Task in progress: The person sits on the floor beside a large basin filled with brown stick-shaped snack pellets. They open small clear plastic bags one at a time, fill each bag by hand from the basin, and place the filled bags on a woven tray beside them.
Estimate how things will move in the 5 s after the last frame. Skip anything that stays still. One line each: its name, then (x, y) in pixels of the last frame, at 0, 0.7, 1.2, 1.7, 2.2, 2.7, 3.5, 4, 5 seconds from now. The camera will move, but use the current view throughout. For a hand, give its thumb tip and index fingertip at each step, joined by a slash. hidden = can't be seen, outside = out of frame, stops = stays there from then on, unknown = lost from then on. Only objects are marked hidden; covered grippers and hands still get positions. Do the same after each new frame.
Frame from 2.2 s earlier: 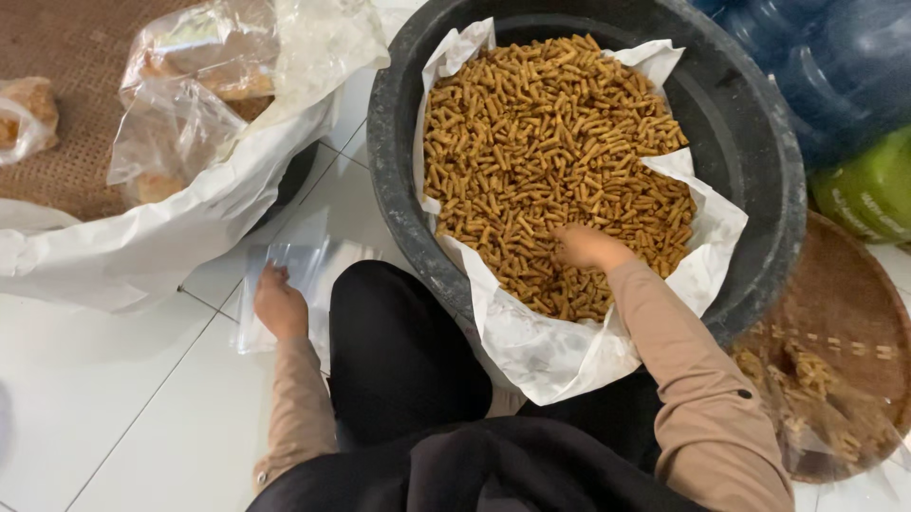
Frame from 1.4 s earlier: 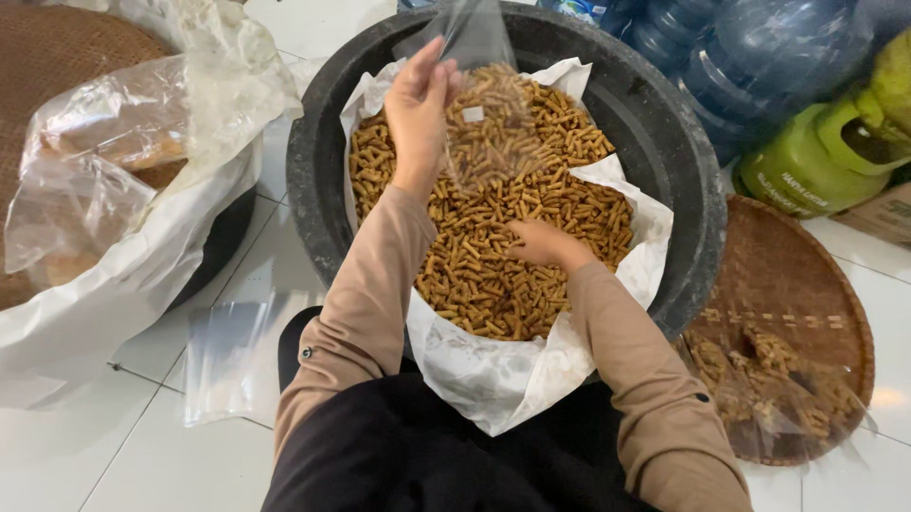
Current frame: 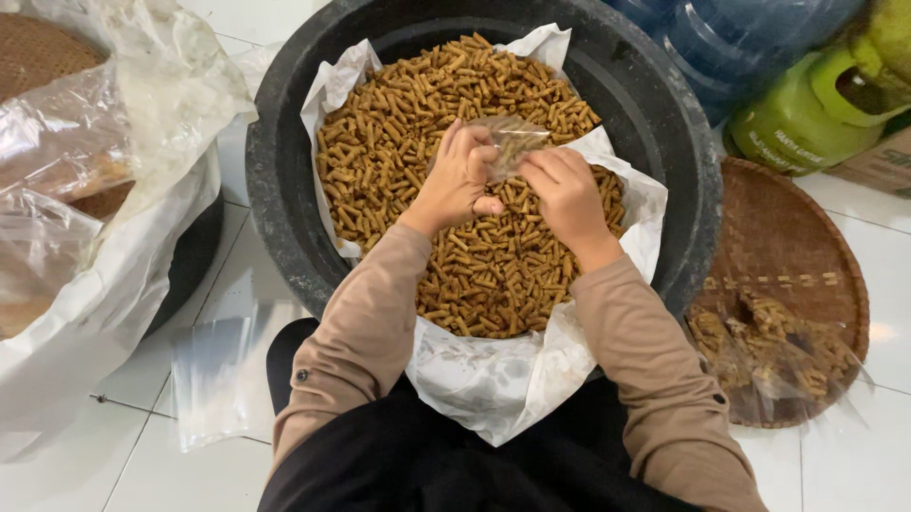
small clear plastic bag: (505, 146) (460, 127) (515, 187) (430, 156) (449, 138) (444, 125) (454, 127) (451, 116) (441, 105)
handful of brown snack sticks: hidden hidden hidden hidden hidden (482, 321) (522, 63) (445, 133) (422, 135)
left hand: (504, 214)/(494, 153) (479, 168)/(434, 130) (508, 167)/(475, 121) (381, 115)/(349, 104) (381, 121)/(401, 124) (380, 131)/(399, 131) (393, 135)/(417, 133) (386, 140)/(418, 130) (365, 133)/(405, 114)
right hand: (534, 178)/(521, 161) (479, 202)/(469, 163) (485, 193)/(505, 138) (451, 284)/(449, 255) (453, 339)/(449, 311) (486, 342)/(469, 331) (505, 66)/(522, 38) (525, 35)/(491, 74) (506, 336)/(500, 320)

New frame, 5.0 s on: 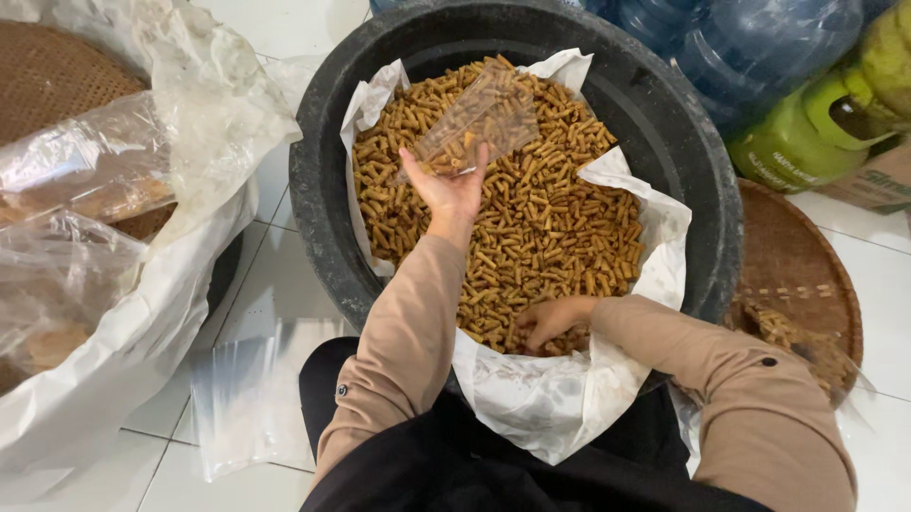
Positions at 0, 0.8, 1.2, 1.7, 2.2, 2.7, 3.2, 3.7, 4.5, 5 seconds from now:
small clear plastic bag: (473, 125) (480, 136) (475, 133) (483, 148) (537, 169) (867, 275) (733, 354) (782, 362) hidden hidden
small clear plastic bag: hidden hidden hidden hidden hidden hidden hidden hidden (239, 395) (246, 303)
handful of brown snack sticks: (541, 336) (565, 76) (494, 124) hidden hidden hidden hidden hidden hidden hidden
left hand: (399, 152)/(433, 133) (405, 157)/(433, 145) (400, 166)/(428, 153) (399, 152)/(440, 128) (533, 173)/(543, 174) (510, 285)/(502, 249) (490, 288)/(475, 257) (517, 249)/(515, 202) (240, 399)/(225, 399) (223, 330)/(220, 353)
right hand: (532, 349)/(520, 334) (589, 42)/(582, 31) (548, 51)/(530, 38) (530, 162)/(520, 129) (560, 203)/(559, 151) (842, 305)/(894, 269) (721, 360)/(734, 350) (780, 370)/(782, 369) (519, 280)/(515, 267) (520, 267)/(514, 246)

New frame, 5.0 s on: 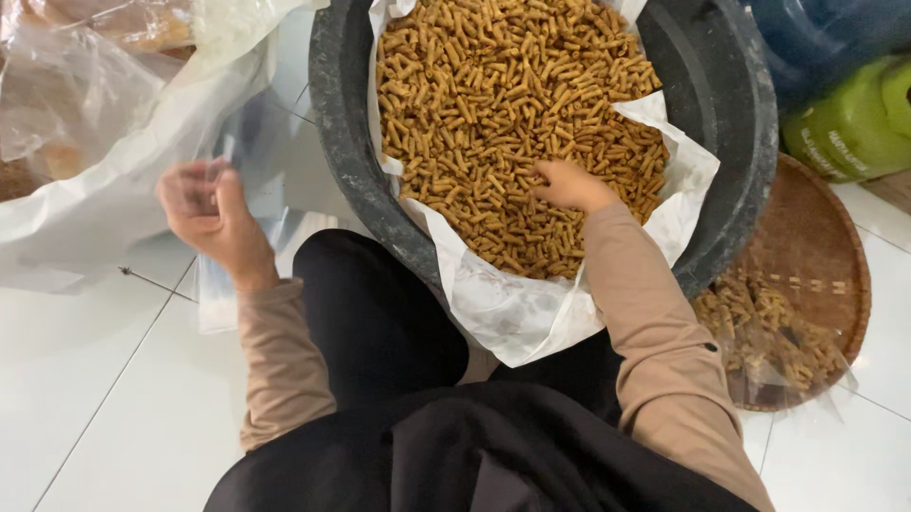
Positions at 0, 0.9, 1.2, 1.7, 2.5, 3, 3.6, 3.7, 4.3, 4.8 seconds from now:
small clear plastic bag: (249, 154) (592, 134) (601, 143) (549, 105) (568, 89) (572, 87) (521, 61) (534, 50) (597, 113) (507, 74)
left hand: (225, 175)/(220, 196) (587, 143)/(584, 100) (604, 167)/(594, 123) (538, 63)/(535, 79) (567, 100)/(546, 76) (562, 105)/(551, 75) (573, 159)/(571, 103) (582, 184)/(581, 122) (615, 114)/(577, 82) (499, 16)/outside
right hand: (531, 194)/(530, 173) (550, 140)/(558, 125) (574, 146)/(589, 110) (576, 127)/(592, 93) (602, 109)/(592, 82) (595, 109)/(589, 92) (545, 140)/(545, 102) (539, 135)/(550, 91) (568, 110)/(592, 55) (523, 139)/(527, 110)

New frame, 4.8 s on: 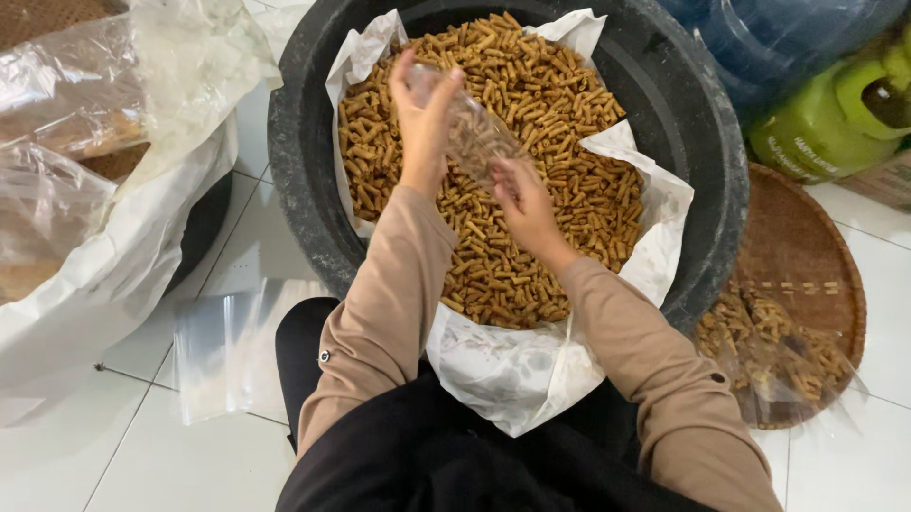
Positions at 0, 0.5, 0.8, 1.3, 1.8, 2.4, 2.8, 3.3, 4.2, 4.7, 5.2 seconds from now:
small clear plastic bag: (470, 128) (466, 92) (465, 75) (466, 78) (466, 81) (478, 100) (475, 96) (492, 89) (466, 74) (478, 84) (479, 87)
handful of brown snack sticks: hidden hidden hidden (485, 301) (532, 223) (565, 27) (541, 62) (523, 46) (443, 107) (448, 113) (448, 117)
left hand: (454, 78)/(410, 58) (382, 83)/(419, 80) (372, 91)/(412, 97) (372, 95)/(424, 101) (376, 100)/(424, 94) (393, 106)/(440, 109) (394, 113)/(445, 110) (405, 112)/(459, 106) (372, 97)/(427, 79) (386, 101)/(432, 86) (387, 101)/(432, 89)
right hand: (494, 188)/(495, 158) (455, 299)/(469, 266) (470, 317)/(461, 285) (486, 325)/(471, 289) (517, 221)/(516, 212) (553, 26)/outside (520, 66)/(514, 53) (503, 16)/(509, 9) (453, 244)/(463, 217) (464, 316)/(467, 278) (474, 320)/(464, 287)

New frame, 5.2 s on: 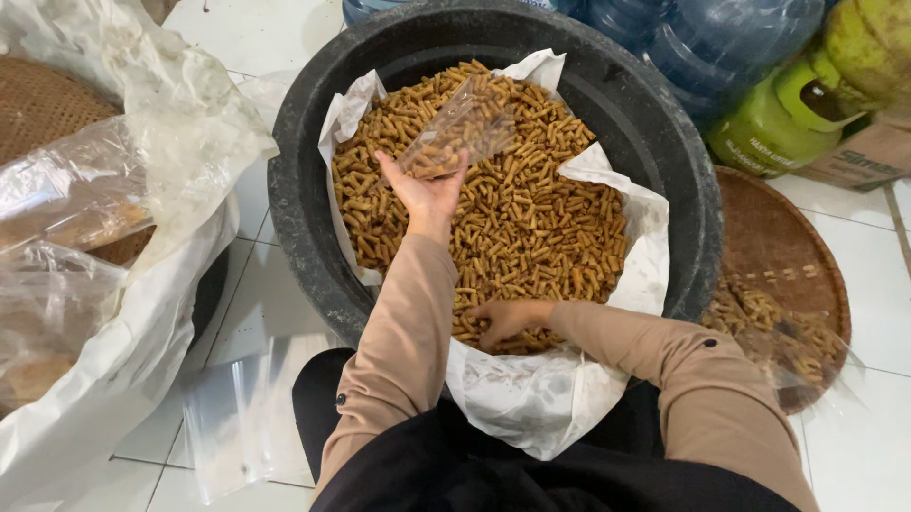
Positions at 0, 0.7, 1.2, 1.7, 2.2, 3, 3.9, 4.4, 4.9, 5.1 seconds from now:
small clear plastic bag: (458, 131) (439, 127) (498, 162) (507, 176) (509, 175) (462, 139) (476, 161) (731, 178) (696, 335) (693, 338)
handful of brown snack sticks: (433, 161) (417, 159) (470, 184) (480, 201) hidden hidden hidden hidden hidden hidden
handful of brown snack sticks: (487, 330) (498, 267) (593, 118) (575, 142) (519, 172) hidden hidden hidden hidden hidden
left hand: (375, 154)/(414, 137) (359, 160)/(399, 138) (412, 168)/(449, 159) (422, 189)/(460, 181) (419, 191)/(458, 187) (384, 176)/(429, 147) (461, 153)/(469, 149) (540, 233)/(526, 212) (507, 266)/(492, 235) (522, 255)/(508, 227)
right hand: (482, 350)/(466, 319) (502, 232)/(480, 253) (635, 97)/(607, 89) (600, 115)/(591, 125) (608, 114)/(572, 131) (601, 118)/(584, 116) (500, 206)/(488, 156) (722, 222)/(760, 181) (682, 312)/(692, 288) (681, 326)/(697, 306)

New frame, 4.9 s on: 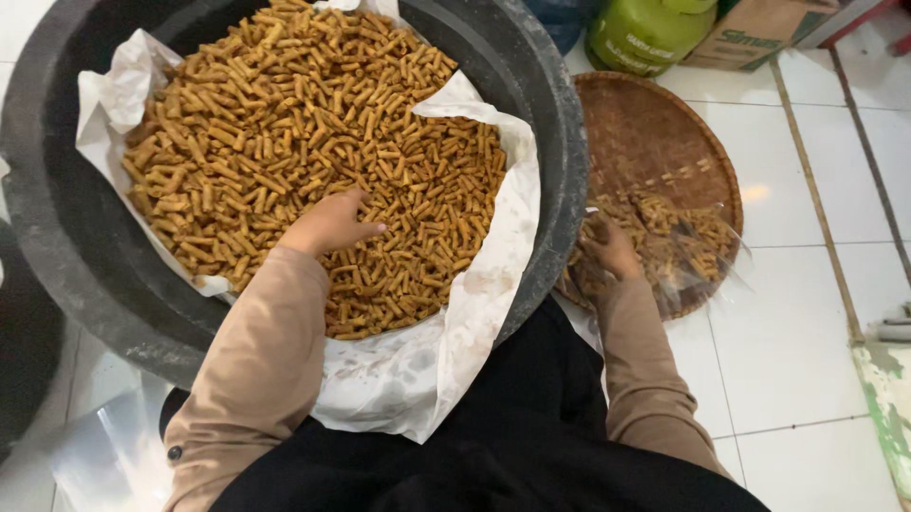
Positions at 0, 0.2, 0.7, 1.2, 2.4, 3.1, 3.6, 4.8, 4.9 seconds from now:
small clear plastic bag: hidden hidden hidden (109, 449) (64, 418) (243, 128) (289, 128) (361, 92) (362, 104)
left hand: (382, 229)/(362, 197) (390, 214)/(373, 185) (116, 274)/(80, 263) (144, 414)/(65, 452) (46, 371)/(33, 390) (346, 146)/(275, 96) (346, 176)/(308, 127) (389, 143)/(335, 86) (413, 167)/(370, 97)
right hand: (581, 234)/(589, 206) (585, 247)/(599, 223) (430, 226)/(415, 177) (392, 243)/(381, 217) (373, 231)/(365, 204) (377, 111)/(358, 86) (340, 177)/(328, 162) (353, 116)/(350, 59) (352, 120)/(349, 67)

